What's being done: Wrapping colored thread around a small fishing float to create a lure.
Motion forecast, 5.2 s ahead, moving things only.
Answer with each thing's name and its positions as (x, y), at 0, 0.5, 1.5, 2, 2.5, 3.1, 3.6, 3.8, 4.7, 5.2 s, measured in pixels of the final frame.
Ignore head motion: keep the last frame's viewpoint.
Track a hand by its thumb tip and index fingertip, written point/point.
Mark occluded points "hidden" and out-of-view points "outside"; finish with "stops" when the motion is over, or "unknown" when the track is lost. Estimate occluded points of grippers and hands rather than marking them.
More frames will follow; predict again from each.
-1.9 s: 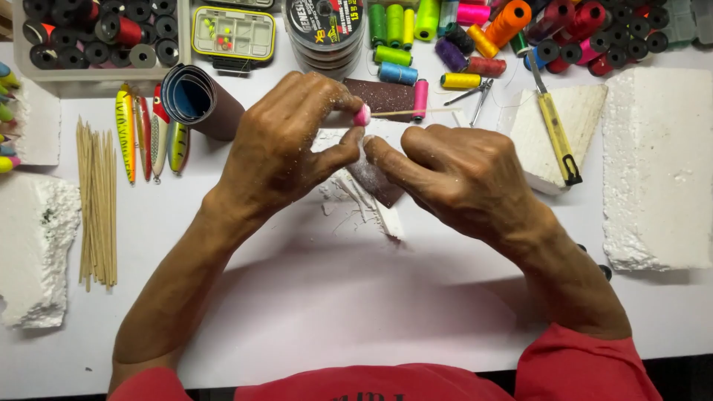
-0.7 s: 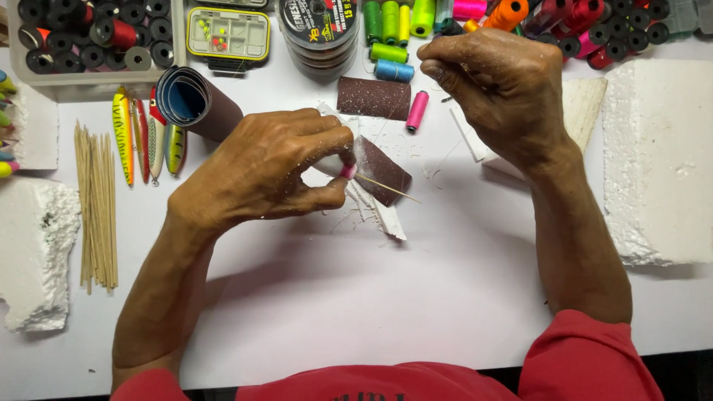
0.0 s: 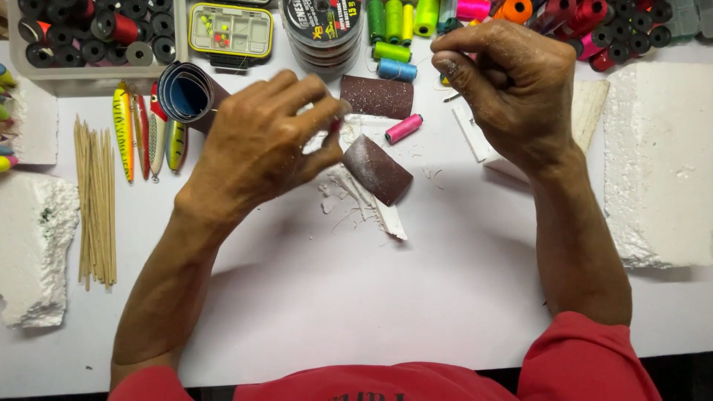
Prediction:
white and pink foam float on a wooden skewer: (335, 126) (352, 138) (314, 91) (289, 64) (301, 74) (324, 94) (318, 84) (331, 106) (334, 108) (340, 105)
small pink thread spool: (403, 128) (401, 131) (401, 131) (401, 131) (450, 39) (422, 58) stops
left hand: (339, 131)/(336, 109) (356, 146)/(371, 124) (315, 98)/(329, 82) (293, 70)/(306, 54) (306, 72)/(316, 60) (327, 100)/(338, 86) (324, 90)/(334, 76) (330, 113)/(343, 99) (339, 114)/(350, 102) (346, 114)/(355, 94)
right hand: (437, 53)/(440, 51) (399, 118)/(370, 67) outside/(509, 20) (413, 149)/(408, 130) (445, 42)/(462, 35) (448, 38)/(439, 45) (457, 38)/(458, 49) (462, 29)/(466, 43) (489, 5)/(488, 21) (458, 58)/(437, 34)

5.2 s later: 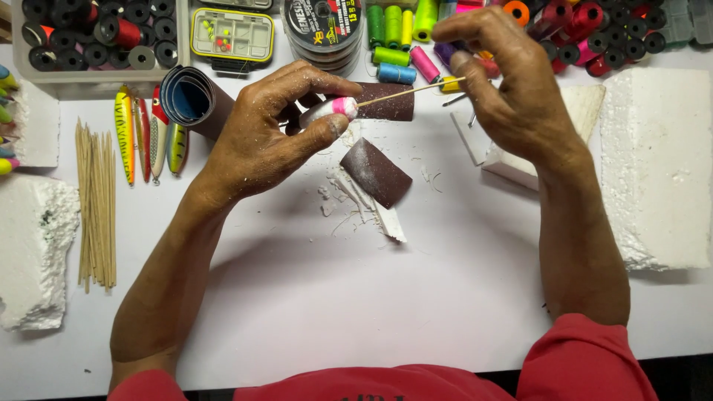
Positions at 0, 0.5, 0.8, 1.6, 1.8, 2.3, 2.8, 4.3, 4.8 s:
white and pink foam float on a wooden skewer: (341, 107) (332, 123) (320, 87) (326, 79) (325, 76) (346, 99) (351, 128) (366, 147) (347, 104)
left hand: (347, 116)/(355, 97) (332, 128)/(348, 118) (323, 95)/(332, 74) (333, 84)/(340, 66) (330, 83)/(337, 60) (351, 108)/(362, 87) (355, 132)/(354, 123) (352, 155)/(368, 135) (350, 119)/(362, 89)
right hand: (457, 61)/(436, 38) (426, 86)/(417, 96) (437, 110)/(436, 112) (457, 149)/(447, 161) (461, 105)/(465, 122) (381, 133)/(375, 63) (399, 112)/(398, 113) (396, 93)/(396, 92) (366, 137)/(364, 132)

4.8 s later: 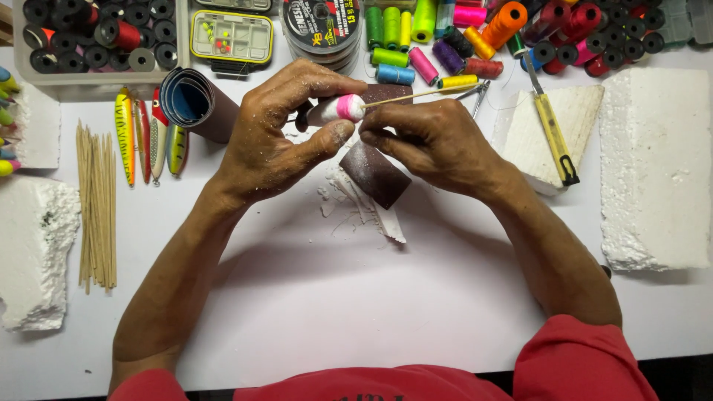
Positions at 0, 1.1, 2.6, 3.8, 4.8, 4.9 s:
white and pink foam float on a wooden skewer: (346, 107) (346, 102) (337, 97) (351, 121) (344, 102) (340, 105)
left hand: (350, 121)/(361, 91) (353, 114)/(361, 88) (340, 103)/(351, 93) (352, 126)/(367, 112) (349, 112)/(358, 98) (342, 112)/(355, 98)
right hand: (366, 139)/(364, 134) (373, 136)/(368, 97) (421, 131)/(414, 119) (391, 117)/(389, 117) (410, 126)/(404, 114) (413, 111)/(396, 104)

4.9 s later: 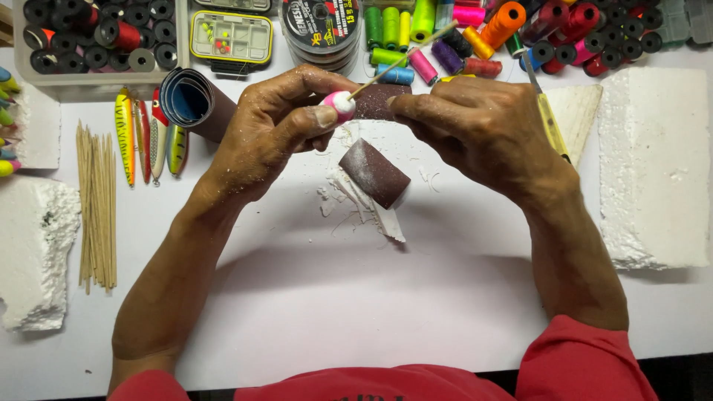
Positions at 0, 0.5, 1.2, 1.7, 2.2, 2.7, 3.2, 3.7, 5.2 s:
white and pink foam float on a wooden skewer: (339, 105) (350, 94) (377, 161) (366, 139) (357, 119) (382, 164) (354, 109) (384, 157) (363, 136)
left hand: (340, 111)/(354, 98) (355, 108)/(357, 77) (374, 164)/(372, 151) (360, 149)/(363, 125) (345, 126)/(347, 111) (383, 170)/(382, 150) (352, 112)/(342, 101) (381, 166)/(378, 143) (360, 141)/(363, 124)
right hand: (412, 110)/(394, 103) (389, 134)/(381, 131) (409, 108)/(405, 103) (375, 137)/(372, 121) (388, 146)/(375, 141) (401, 110)/(401, 102) (377, 147)/(370, 137) (397, 117)/(396, 105) (379, 116)/(377, 107)

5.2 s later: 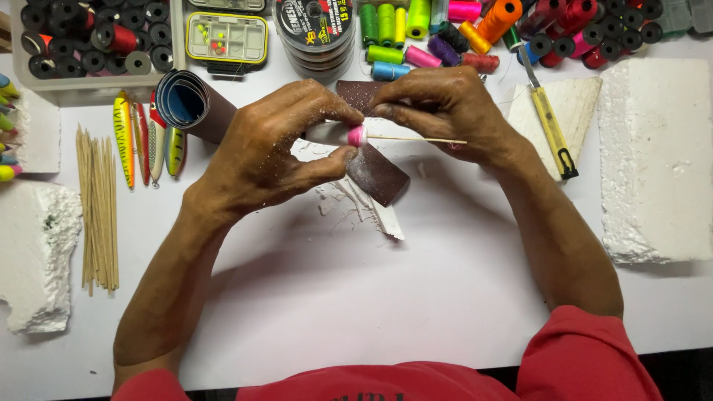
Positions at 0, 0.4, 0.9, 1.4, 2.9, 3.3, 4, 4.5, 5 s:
white and pink foam float on a wooden skewer: (356, 135) (339, 134) (367, 152) (354, 119) (369, 139) (364, 142) (369, 141) (362, 137) (334, 121)
left hand: (355, 140)/(356, 122) (337, 145)/(328, 125) (362, 161)/(375, 135) (351, 127)/(340, 111) (366, 155)/(374, 118) (356, 164)/(361, 133) (375, 166)/(371, 127) (360, 150)/(352, 130) (332, 128)/(316, 116)
right hand: (374, 114)/(372, 105) (397, 93)/(392, 83) (366, 131)/(360, 118) (376, 137)/(370, 127) (383, 101)/(383, 90) (380, 105)/(382, 92) (383, 108)/(381, 97) (392, 102)/(393, 92) (413, 87)/(415, 77)

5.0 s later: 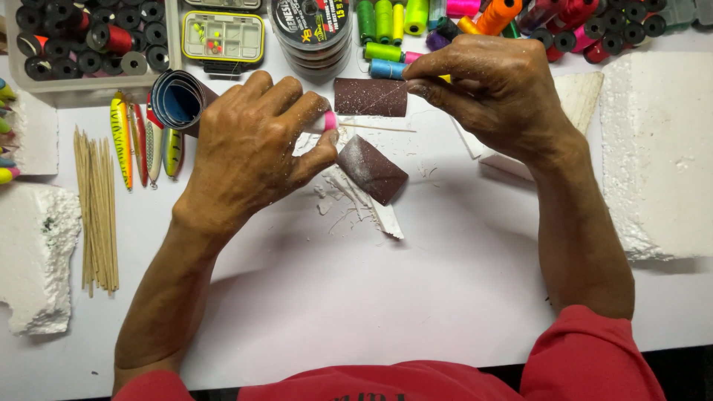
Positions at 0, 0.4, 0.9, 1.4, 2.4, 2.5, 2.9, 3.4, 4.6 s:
white and pink foam float on a wooden skewer: (330, 120) (372, 161) (334, 102) (361, 141) (353, 121) (361, 134) (367, 159) (350, 115) (345, 102)
left hand: (328, 127)/(312, 116) (368, 171)/(357, 148) (336, 120)/(315, 89) (361, 151)/(351, 125) (359, 137)/(341, 107) (358, 142)/(349, 121) (365, 176)/(361, 144) (355, 134)/(334, 108) (342, 116)/(350, 98)
right hand: (410, 85)/(411, 74) (410, 82)/(407, 73) (364, 137)/(353, 122) (393, 112)/(389, 118) (384, 129)/(376, 131) (388, 124)/(381, 128) (379, 122)/(379, 113) (371, 131)/(360, 120) (373, 125)/(366, 115)

